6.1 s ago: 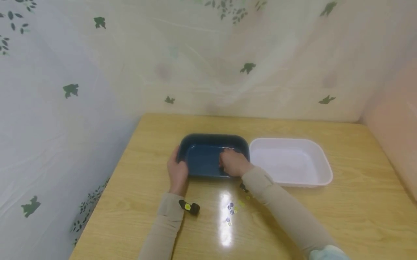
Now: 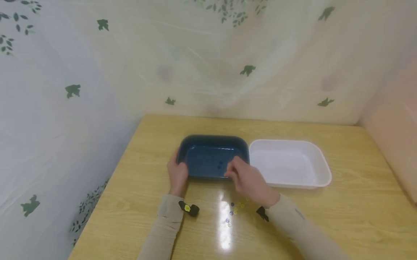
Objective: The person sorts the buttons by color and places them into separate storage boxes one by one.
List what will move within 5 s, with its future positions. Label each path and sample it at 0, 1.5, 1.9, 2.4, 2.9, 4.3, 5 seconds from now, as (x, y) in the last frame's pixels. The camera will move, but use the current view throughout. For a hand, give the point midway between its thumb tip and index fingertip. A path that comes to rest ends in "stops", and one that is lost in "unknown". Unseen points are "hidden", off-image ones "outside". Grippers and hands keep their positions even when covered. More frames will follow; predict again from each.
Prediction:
right hand: (227, 173) (225, 169) (225, 169) (225, 168) (225, 167) (224, 199) (229, 216)

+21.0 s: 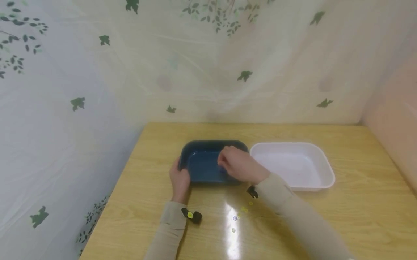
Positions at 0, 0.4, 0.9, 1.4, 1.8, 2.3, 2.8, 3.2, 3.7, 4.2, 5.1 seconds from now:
right hand: (220, 163) (218, 163) (218, 168) (216, 169) (216, 169) (216, 170) (216, 170) (217, 170) (217, 170) (218, 165) (244, 185)

